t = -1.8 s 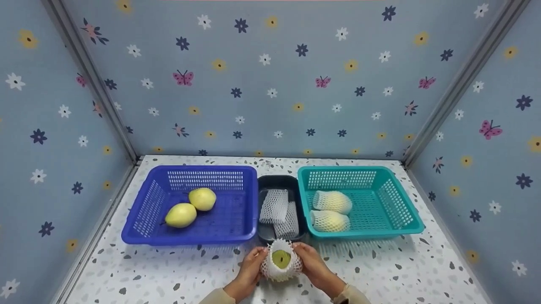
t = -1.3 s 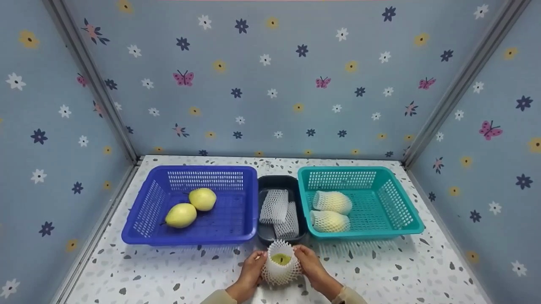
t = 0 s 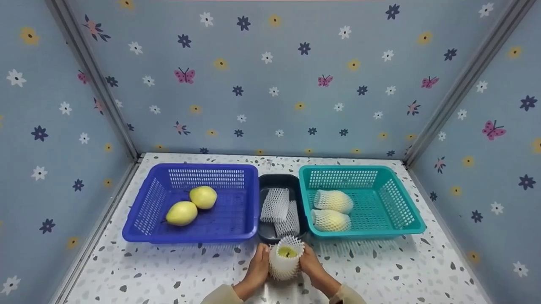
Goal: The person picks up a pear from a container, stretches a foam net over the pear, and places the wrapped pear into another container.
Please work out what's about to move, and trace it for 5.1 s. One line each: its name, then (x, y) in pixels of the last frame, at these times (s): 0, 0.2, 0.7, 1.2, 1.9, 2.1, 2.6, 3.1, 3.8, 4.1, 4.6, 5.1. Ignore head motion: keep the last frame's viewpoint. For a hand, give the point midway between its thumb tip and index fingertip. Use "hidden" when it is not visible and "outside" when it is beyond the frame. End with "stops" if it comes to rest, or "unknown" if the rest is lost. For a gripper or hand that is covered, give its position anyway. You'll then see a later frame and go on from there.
yellow pear: (284, 261) (284, 259) (282, 255) (282, 251) (282, 250) (280, 248) (285, 246) (289, 238) (340, 193) (352, 192) (363, 203) (365, 215)
white foam net: (285, 258) (284, 256) (282, 252) (283, 248) (282, 249) (280, 246) (285, 242) (288, 234) (335, 190) (347, 189) (360, 201) (361, 214)
left hand: (263, 245) (262, 243) (260, 241) (260, 238) (265, 239) (264, 238) (268, 239) (268, 235) (241, 222) (234, 225) stops
right hand: (290, 238) (291, 239) (287, 239) (287, 235) (284, 233) (286, 231) (282, 237) (283, 231) (331, 190) (345, 189) (360, 200) (359, 211)

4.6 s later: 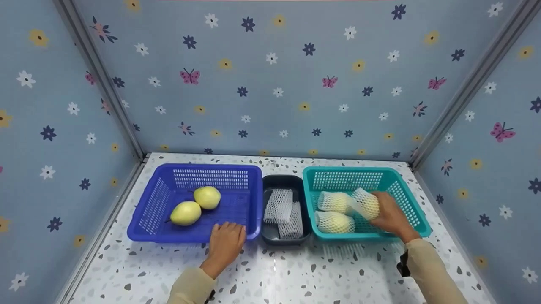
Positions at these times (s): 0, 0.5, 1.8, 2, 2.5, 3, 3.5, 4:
yellow pear: (367, 205) (369, 217) (371, 213) (376, 210) stops
white foam net: (364, 203) (366, 216) (369, 212) (374, 210) stops
left hand: (237, 227) (237, 227) (237, 225) (231, 220) (201, 194) (184, 198) (185, 204) (187, 205)
right hand: (365, 202) (363, 213) (352, 206) (344, 209) (332, 214) stops

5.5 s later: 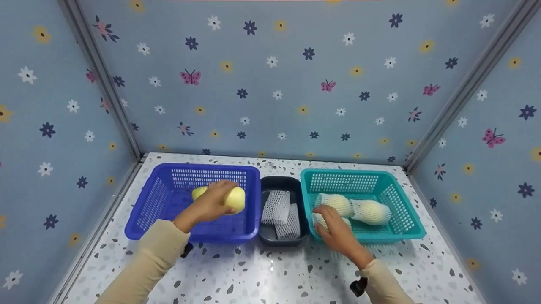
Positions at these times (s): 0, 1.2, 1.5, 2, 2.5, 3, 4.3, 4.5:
yellow pear: (231, 199) (288, 237) (289, 232) (290, 229) (288, 236) (285, 252) (280, 266) (279, 267)
left hand: (232, 194) (287, 235) (286, 223) (281, 222) (281, 232) (278, 249) (271, 264) (271, 264)
right hand: (308, 213) (272, 223) (277, 220) (283, 222) (282, 232) (280, 246) (275, 261) (279, 253)

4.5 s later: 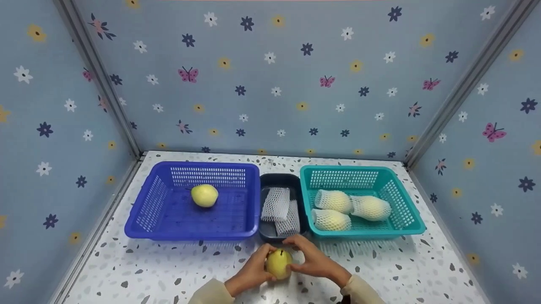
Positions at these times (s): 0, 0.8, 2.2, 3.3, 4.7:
white foam net: (288, 220) (286, 221) (278, 217) (278, 207) (282, 207)
white foam net: (276, 204) (276, 204) (273, 202) (275, 198) (268, 218)
right hand: (279, 249) (281, 221) (282, 207) (288, 193) (309, 193)

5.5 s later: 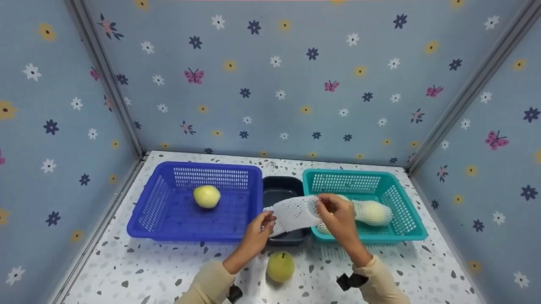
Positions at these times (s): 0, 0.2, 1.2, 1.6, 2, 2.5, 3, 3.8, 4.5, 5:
white foam net: (298, 212) (296, 217) (293, 219) (292, 228) (294, 235) (280, 229) (282, 242) (283, 257) (283, 262) (283, 262)
left hand: (268, 213) (270, 215) (263, 211) (271, 213) (273, 218) (269, 219) (272, 230) (263, 241) (262, 245) (262, 251)

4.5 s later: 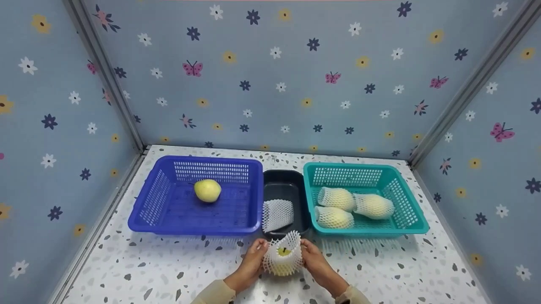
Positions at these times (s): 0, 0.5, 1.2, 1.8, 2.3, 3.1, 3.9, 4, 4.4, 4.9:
yellow pear: (282, 260) (282, 260) (283, 263) (283, 265) (283, 266) (283, 257) (284, 248) (285, 247) (280, 244) (284, 239)
white foam net: (283, 255) (284, 255) (283, 253) (283, 254) (283, 257) (285, 251) (286, 245) (287, 245) (279, 238) (286, 233)
right hand: (288, 241) (289, 243) (291, 243) (289, 245) (286, 255) (283, 253) (281, 240) (281, 240) (290, 229) (280, 231)

